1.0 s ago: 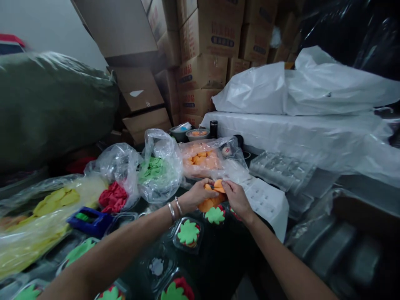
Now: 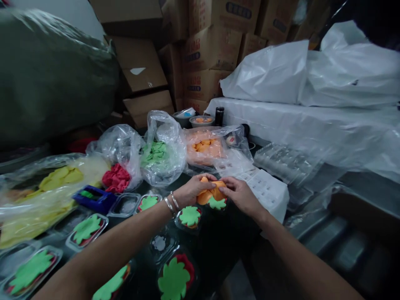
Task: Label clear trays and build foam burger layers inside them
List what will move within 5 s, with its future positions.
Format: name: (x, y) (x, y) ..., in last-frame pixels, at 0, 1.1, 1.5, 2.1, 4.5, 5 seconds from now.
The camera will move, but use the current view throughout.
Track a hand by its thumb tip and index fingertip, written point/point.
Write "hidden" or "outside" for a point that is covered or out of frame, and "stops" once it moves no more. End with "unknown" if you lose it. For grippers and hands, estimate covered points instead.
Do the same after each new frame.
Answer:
bunch of orange foam buns: (207, 193) (181, 196) (165, 203) (169, 251) (174, 284) (174, 284)
orange foam bun: (218, 185) (218, 197) (218, 202) stops
orange foam bun: hidden (191, 195) (188, 215) (190, 218) stops
bunch of orange foam buns: hidden hidden hidden hidden (194, 168) (146, 246)
left hand: (217, 186)/(214, 180) (186, 191)/(189, 180) (170, 194)/(178, 186) (163, 247)/(163, 241) (194, 161)/(196, 164) (156, 218)/(160, 227)
right hand: (223, 186)/(221, 182) (190, 196)/(195, 192) (190, 210)/(187, 206) (173, 249)/(175, 243) (214, 200)/(211, 192) (158, 201)/(160, 200)

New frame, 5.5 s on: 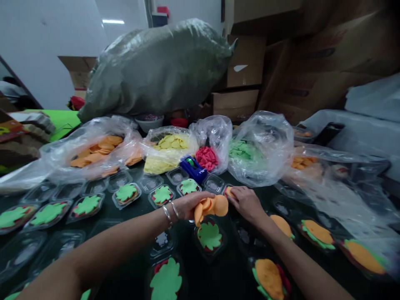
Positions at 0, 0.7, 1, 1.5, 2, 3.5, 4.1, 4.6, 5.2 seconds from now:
bunch of orange foam buns: (211, 208) (204, 220) (189, 216) (181, 223) (159, 222) (126, 214) (151, 190) (117, 275) outside
orange foam bun: hidden (252, 219) (229, 226) (209, 236) (210, 243) stops
orange foam bun: hidden hidden hidden hidden (191, 209) (192, 187) stops
orange foam bun: hidden hidden hidden hidden hidden hidden (154, 206) (175, 293) outside
left hand: (214, 196)/(218, 205) (213, 202)/(216, 212) (201, 200)/(204, 209) (190, 203)/(192, 216) (176, 199)/(177, 209) (140, 198)/(142, 194) (150, 186)/(150, 181) (113, 272)/(124, 242) outside/(52, 279)
right hand: (232, 194)/(229, 193) (253, 223)/(254, 225) (229, 228)/(228, 229) (197, 236)/(196, 216) (182, 198)/(188, 204) (166, 190)/(165, 188) (145, 221)/(146, 215) (172, 285)/(169, 283) outside

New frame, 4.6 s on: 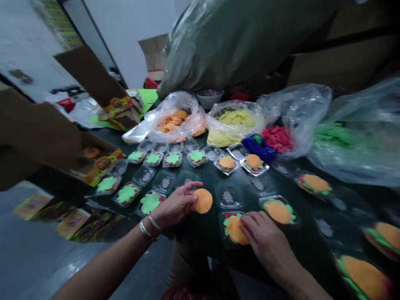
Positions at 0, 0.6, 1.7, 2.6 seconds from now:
bunch of orange foam buns: (202, 201) (161, 199) (170, 210) (173, 202)
orange foam bun: (238, 230) (226, 233) (232, 226) (232, 226)
left hand: (202, 197)/(202, 183) (163, 200)/(164, 190) (165, 221)/(164, 201) (174, 208)/(177, 198)
right hand: (240, 223)/(236, 221) (220, 231)/(215, 224) (173, 210)/(172, 203) (223, 242)/(214, 238)

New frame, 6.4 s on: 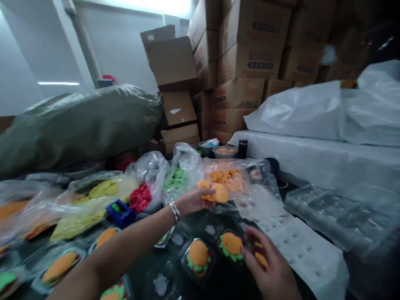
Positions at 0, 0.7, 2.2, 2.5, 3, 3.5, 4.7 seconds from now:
bunch of orange foam buns: (214, 193) outside outside outside hidden hidden outside
left hand: (215, 191)/(215, 188) outside outside outside outside outside outside
right hand: (237, 233)/(238, 220) (38, 299)/(55, 298) outside outside outside outside outside

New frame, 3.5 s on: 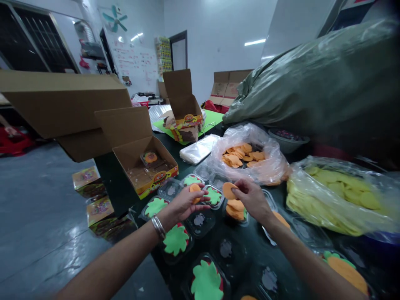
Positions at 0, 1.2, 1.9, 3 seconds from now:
bunch of orange foam buns: (196, 193) (193, 183) stops
orange foam bun: (229, 191) (212, 195) stops
orange foam bun: (236, 204) (236, 204) (232, 200) (207, 272)
left hand: (207, 195)/(206, 188) (191, 177)/(193, 177) (219, 203)/(219, 204) outside/(211, 299)
right hand: (228, 190)/(229, 192) (216, 180)/(216, 179) (234, 201)/(235, 204) outside/(206, 298)

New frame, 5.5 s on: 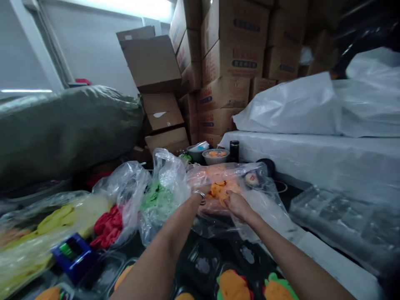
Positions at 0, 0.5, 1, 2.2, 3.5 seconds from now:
bunch of orange foam buns: (217, 191) (113, 294) hidden hidden hidden

